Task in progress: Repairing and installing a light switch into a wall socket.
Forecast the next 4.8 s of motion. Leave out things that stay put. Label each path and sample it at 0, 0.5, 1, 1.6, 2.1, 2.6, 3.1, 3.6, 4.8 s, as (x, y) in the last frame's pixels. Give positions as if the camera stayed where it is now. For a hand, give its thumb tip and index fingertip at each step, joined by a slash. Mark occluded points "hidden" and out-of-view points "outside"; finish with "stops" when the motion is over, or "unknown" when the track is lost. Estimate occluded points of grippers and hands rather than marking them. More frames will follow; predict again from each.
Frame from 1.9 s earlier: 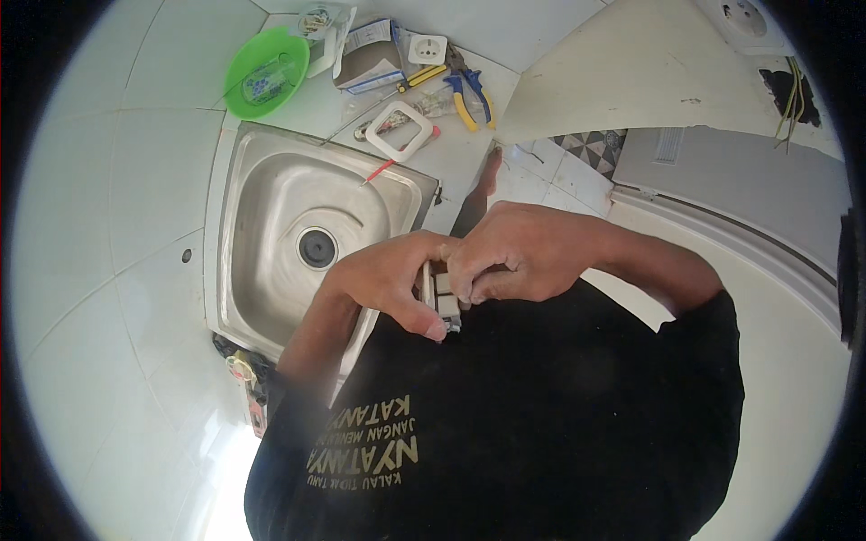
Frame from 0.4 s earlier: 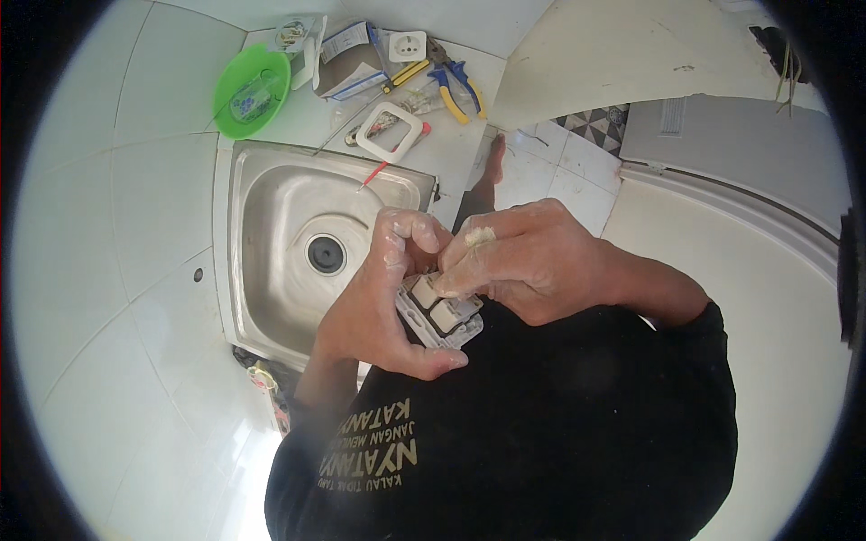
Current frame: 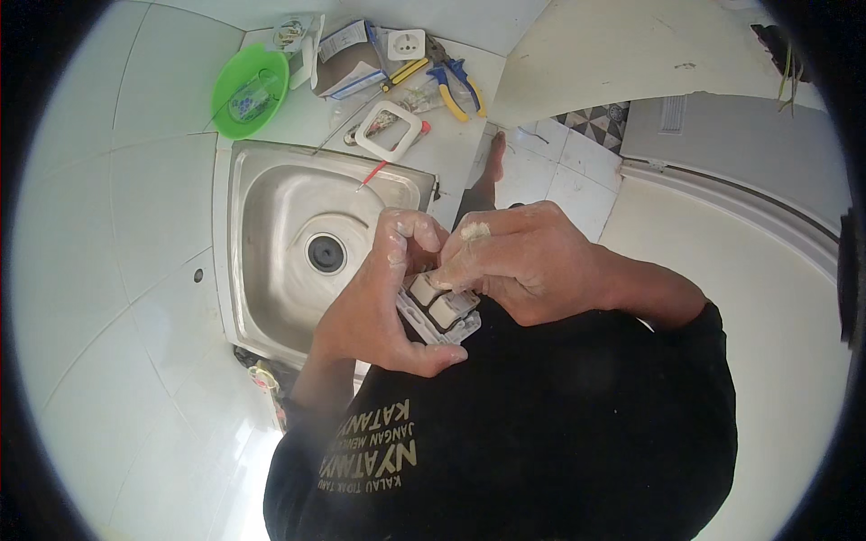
white double light switch module: (438, 308) (437, 305) (442, 294) (434, 299) (443, 327) (447, 324) (449, 326) (445, 303) (449, 296)
short yellow wire: hidden hidden (456, 278) (461, 300) (465, 335) (465, 330) (465, 323) (464, 316) (477, 268)
left hand: (455, 356)/(434, 243) (454, 352)/(430, 243) (467, 353)/(416, 247) (417, 312)/(451, 259) (436, 351)/(453, 298) (442, 341)/(453, 297) (445, 324)/(452, 299) (446, 325)/(451, 278) (418, 258)/(452, 241)
right hand: (470, 290)/(446, 282) (467, 290)/(439, 277) (481, 282)/(470, 275) (480, 303)/(473, 301) (480, 343)/(483, 333) (482, 343)/(477, 334) (485, 340)/(492, 330) (472, 338)/(478, 308) (484, 265)/(492, 252)

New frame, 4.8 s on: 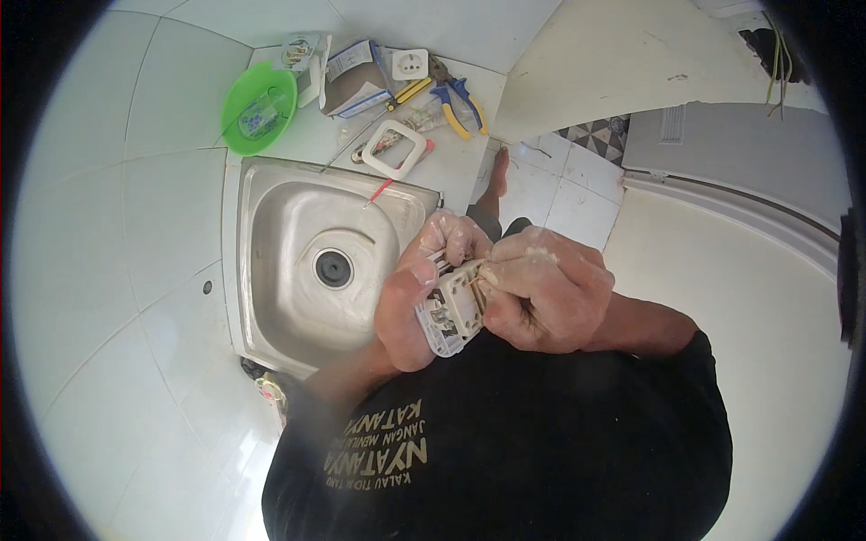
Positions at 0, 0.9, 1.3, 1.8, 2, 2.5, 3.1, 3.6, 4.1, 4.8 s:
white double light switch module: (453, 308) (430, 284) (429, 256) (426, 263) (431, 263) (435, 262) (420, 249) (413, 220) (400, 228) (395, 271)
blue and yellow pliers: (453, 92) (453, 92) (453, 92) (453, 92) (453, 92) (453, 92) (453, 92) (453, 92) (452, 88) (506, 189)
short yellow wire: (479, 281) (453, 253) (443, 242) (442, 237) (444, 227) (442, 223) (439, 219) hidden hidden (410, 236)
left hand: (423, 273)/(455, 256) (394, 293)/(429, 250) (434, 272)/(421, 228) (392, 237)/(423, 209) (423, 246)/(428, 217) (428, 241)/(432, 202) (449, 244)/(418, 207) (430, 200)/(420, 190) (386, 199)/(390, 200) (389, 225)/(412, 230)
right hand: (486, 278)/(493, 266) (461, 283)/(467, 270) (467, 251)/(475, 242) (458, 245)/(457, 225) (464, 233)/(472, 219) (457, 235)/(452, 224) (461, 217)/(468, 207) (465, 102)/(472, 105) (451, 102)/(469, 84) (536, 219)/(522, 190)

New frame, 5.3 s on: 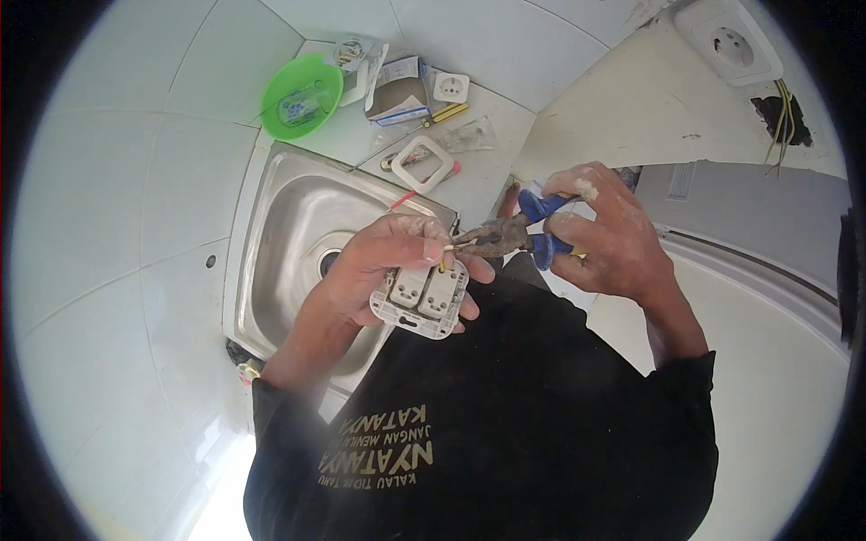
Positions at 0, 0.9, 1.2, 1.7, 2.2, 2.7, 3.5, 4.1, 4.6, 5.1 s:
white double light switch module: (421, 293) (426, 261) (433, 261) (435, 262) (419, 255) (411, 270) (392, 273) (405, 244) (397, 217) (424, 213)
blue and yellow pliers: (528, 231) (512, 236) (500, 238) (496, 239) (485, 197) (499, 219) (512, 237) (507, 132) (489, 118) (489, 118)
short yellow wire: (444, 258) (451, 223) (457, 227) (455, 231) (440, 231) (425, 231) (425, 221) (425, 215) (408, 195) (440, 191)
left hand: (428, 246)/(447, 258) (440, 241)/(449, 234) (444, 241)/(458, 231) (447, 244)/(461, 237) (428, 230)/(438, 228) (414, 243)/(429, 239) (417, 266)/(428, 248) (392, 228)/(409, 200) (377, 219)/(357, 176) (398, 206)/(367, 160)
right hand: (557, 248)/(558, 232) (542, 284)/(516, 274) (528, 291)/(504, 284) (511, 285)/(516, 285) (488, 242)/(494, 240) (539, 242)/(522, 221) (559, 251)/(551, 233) (518, 162)/(525, 148) (459, 165)/(463, 151) (456, 202)/(457, 183)

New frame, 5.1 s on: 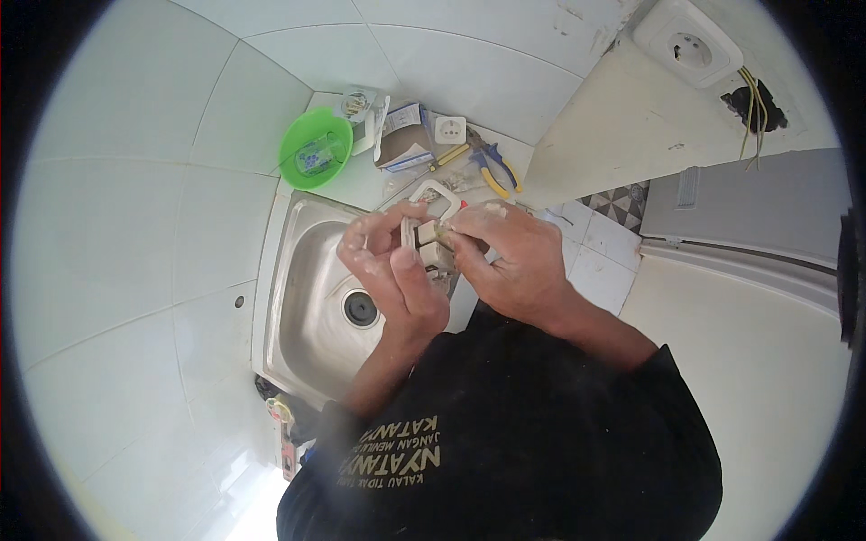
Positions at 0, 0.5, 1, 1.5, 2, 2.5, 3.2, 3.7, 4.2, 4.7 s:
white double light switch module: (428, 253) (437, 270) (448, 277) (445, 269) (447, 270) (435, 257) (442, 272) (436, 275) (439, 280) (444, 282)
short yellow wire: (441, 233) (463, 268) hidden hidden hidden hidden (454, 264) (456, 270) (459, 277) (461, 283)
left hand: (404, 249)/(376, 210) (380, 204)/(422, 198) (396, 215)/(420, 193) (409, 230)/(400, 196) (417, 236)/(387, 199) (459, 267)/(429, 202) (391, 233)/(459, 215) (423, 254)/(454, 223) (436, 262)/(462, 235) (446, 270)/(462, 241)
right hand: (456, 241)/(455, 224) (481, 264)/(465, 255) (476, 261)/(473, 260) (475, 267)/(486, 260) (472, 266)/(499, 256) (467, 258)/(478, 246) (471, 265)/(467, 255) (475, 270)/(472, 262) (474, 280)/(463, 271) (481, 280)/(492, 274)

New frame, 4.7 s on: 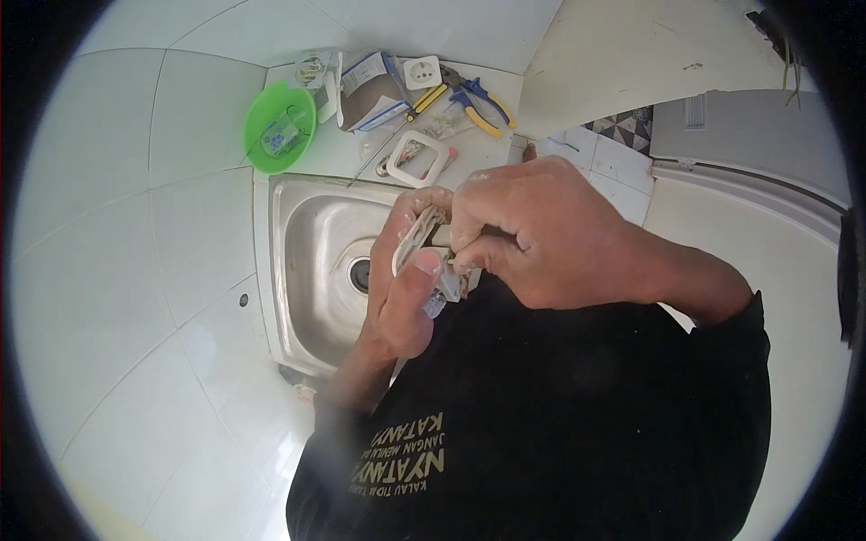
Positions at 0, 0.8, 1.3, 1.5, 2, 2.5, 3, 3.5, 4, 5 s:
white double light switch module: (432, 260) (414, 232) (415, 226) (424, 249) (432, 243) (438, 258) (418, 269) (432, 321) (435, 277) (463, 340)
short yellow wire: (452, 260) (438, 243) (442, 237) (446, 260) (447, 261) (449, 261) (451, 261) (460, 302) (460, 273) (432, 226)
left hand: (427, 252)/(449, 202) (390, 256)/(399, 163) (440, 262)/(403, 182) (449, 282)/(411, 207) (442, 266)/(421, 206) (456, 289)/(425, 213) (453, 293)/(412, 198) (458, 344)/(438, 275) (457, 313)/(447, 239) (477, 360)/(488, 280)
right hand: (476, 252)/(488, 242) (442, 250)/(445, 173) (451, 254)/(437, 163) (462, 260)/(413, 189) (454, 263)/(417, 202) (461, 284)/(416, 193) (462, 283)/(464, 251) (462, 316)/(471, 303) (463, 282)/(486, 275) (482, 356)/(488, 277)

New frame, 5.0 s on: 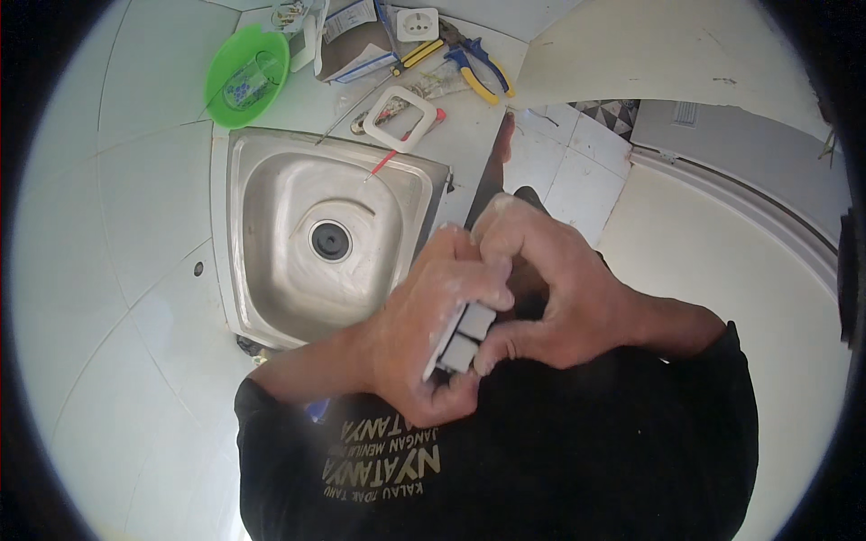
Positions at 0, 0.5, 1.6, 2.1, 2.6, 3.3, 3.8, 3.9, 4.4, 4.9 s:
white double light switch module: (460, 339) (408, 172) (427, 173) (433, 136) (493, 186) (521, 117) (577, 132) (598, 147) (629, 175) (595, 205)
short yellow wire: (431, 205) (416, 174) hidden (442, 149) (494, 219) (526, 139) (568, 138) (592, 155) (630, 160) (605, 180)
left hand: (471, 358)/(499, 277) (405, 196)/(406, 110) (427, 181)/(414, 123) (407, 152)/(412, 76) (480, 228)/(423, 108) (501, 145)/(461, 65) (588, 191)/(536, 76) (606, 219)/(552, 79) (636, 264)/(629, 79) (610, 295)/(602, 102)
right hand: (477, 354)/(493, 270) (476, 193)/(465, 97) (474, 162)/(439, 124) (471, 127)/(442, 79) (524, 225)/(493, 96) (555, 181)/(534, 64) (612, 180)/(588, 96) (641, 190)/(621, 106) (684, 206)/(675, 155) (634, 211)/(630, 191)

